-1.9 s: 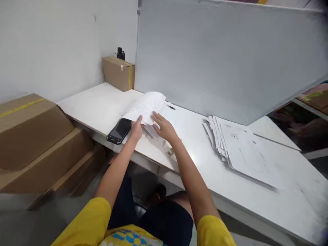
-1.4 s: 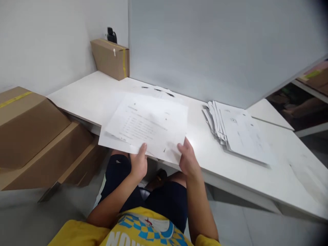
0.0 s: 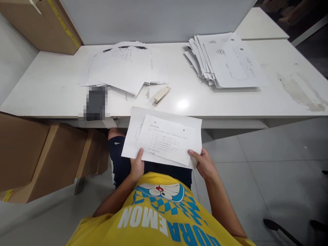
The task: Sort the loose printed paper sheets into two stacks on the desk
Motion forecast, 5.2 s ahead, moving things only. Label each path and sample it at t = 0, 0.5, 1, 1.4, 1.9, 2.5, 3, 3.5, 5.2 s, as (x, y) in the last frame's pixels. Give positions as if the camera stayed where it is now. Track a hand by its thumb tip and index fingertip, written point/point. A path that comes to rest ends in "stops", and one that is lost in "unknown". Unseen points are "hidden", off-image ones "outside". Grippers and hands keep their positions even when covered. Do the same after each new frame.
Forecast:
cream stapler: (161, 95) (161, 95) (161, 95) (161, 95) (160, 94) hidden hidden hidden (156, 101)
paper sheets with printed list: (163, 137) (172, 136) (178, 132) (176, 127) (173, 123) (178, 117) (177, 118) (177, 116) (225, 60)
left hand: (143, 147)/(135, 138) (142, 143)/(139, 133) (136, 132)/(127, 120) (155, 105)/(155, 92) (155, 107)/(160, 98) (164, 99)/(169, 94) (164, 102)/(170, 93) (164, 100)/(170, 93) (158, 97)/(163, 93)
right hand: (190, 149)/(189, 145) (198, 147)/(199, 141) (202, 145)/(204, 140) (197, 137)/(199, 134) (196, 130)/(198, 128) (201, 120)/(202, 118) (202, 119)/(203, 117) (202, 119)/(203, 116) (230, 73)/(247, 70)

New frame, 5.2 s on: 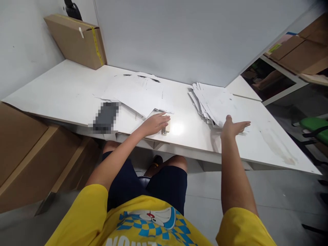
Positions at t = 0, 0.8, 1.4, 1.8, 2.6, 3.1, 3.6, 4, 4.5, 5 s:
paper sheets with printed list: (223, 106) (223, 108) (231, 108) stops
paper sheets with printed paragraphs: (128, 92) (128, 92) (117, 87) (121, 90) (111, 91) (119, 94) (124, 93) (150, 93) (154, 94) (156, 95)
left hand: (168, 123)/(171, 120) (138, 107)/(146, 107) (102, 86)/(99, 84) (109, 96)/(103, 91) (103, 94)/(100, 90) (106, 96)/(103, 94) (111, 97)/(108, 95) (136, 96)/(134, 96) (133, 99)/(126, 94) (133, 102)/(130, 95)
right hand: (227, 118)/(240, 119) (227, 121)/(230, 118) unknown

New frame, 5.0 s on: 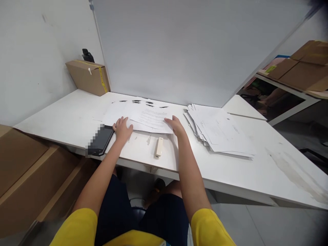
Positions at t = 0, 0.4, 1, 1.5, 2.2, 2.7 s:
paper sheets with printed paragraphs: (152, 118) (153, 118) (170, 138) (186, 197) (172, 190) (167, 173)
left hand: (130, 125)/(128, 118) (131, 127)/(128, 118) (132, 128)/(132, 124) (162, 186)/(156, 174) (140, 168)/(136, 162) (155, 153)/(162, 145)

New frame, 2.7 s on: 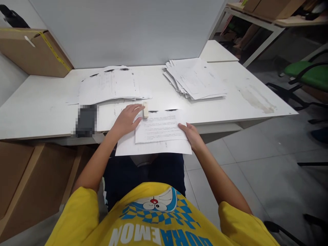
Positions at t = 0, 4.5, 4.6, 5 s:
paper sheets with printed paragraphs: (155, 132) (196, 80) stops
paper sheets with black edge smudges: (109, 85) (129, 68) (135, 66) (124, 62)
right hand: (177, 124)/(177, 125) (168, 78)/(165, 78) (171, 82)/(169, 83) (160, 87)/(159, 88)

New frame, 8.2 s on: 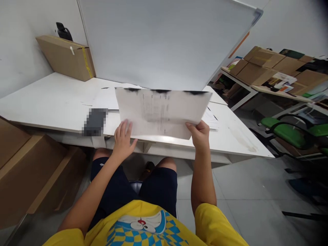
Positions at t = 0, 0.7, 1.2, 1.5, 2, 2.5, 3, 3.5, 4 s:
paper sheets with black edge smudges: (161, 113) (166, 153) (177, 157) (181, 156) (180, 155) (180, 155) (181, 156) (184, 154) (190, 157)
left hand: (136, 138)/(133, 123) (140, 158)/(139, 155) (148, 162)/(144, 152) (145, 141)/(148, 130) (147, 135)/(158, 126) (146, 134)/(157, 128) (147, 134)/(158, 128) (148, 134)/(158, 129) (149, 136)/(157, 129)
right hand: (186, 123)/(186, 121) (191, 157)/(190, 154) (199, 162)/(198, 159) (202, 159)/(202, 157) (203, 158)/(201, 154) (202, 158)/(200, 156) (204, 158)/(201, 155) (208, 155)/(206, 151) (215, 156)/(214, 152)

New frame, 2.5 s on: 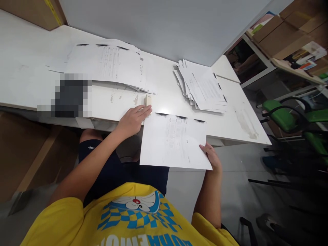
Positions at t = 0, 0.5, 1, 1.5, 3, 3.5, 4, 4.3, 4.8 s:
paper sheets with black edge smudges: (175, 141) (176, 141) (180, 140) (186, 144) (204, 92) (204, 94) (204, 94) (202, 96) (202, 96)
paper sheets with black edge smudges: (105, 64) (105, 64) (105, 64) (105, 64) (105, 64) (108, 64) (110, 67) (111, 62) (109, 67)
left hand: (138, 118)/(152, 110) (139, 118)/(153, 110) (140, 118)/(153, 111) (141, 121)/(152, 111) (119, 88)/(122, 80) (118, 84)/(122, 83) (114, 81)/(118, 81) (107, 72)/(111, 84) (107, 75)/(113, 80)
right hand: (198, 145)/(196, 142) (201, 145)/(197, 141) (206, 143)/(204, 138) (214, 146)/(214, 141) (203, 107)/(196, 114) (200, 108)/(192, 114) (200, 108)/(193, 114) (164, 93)/(161, 91) (136, 96)/(131, 88)

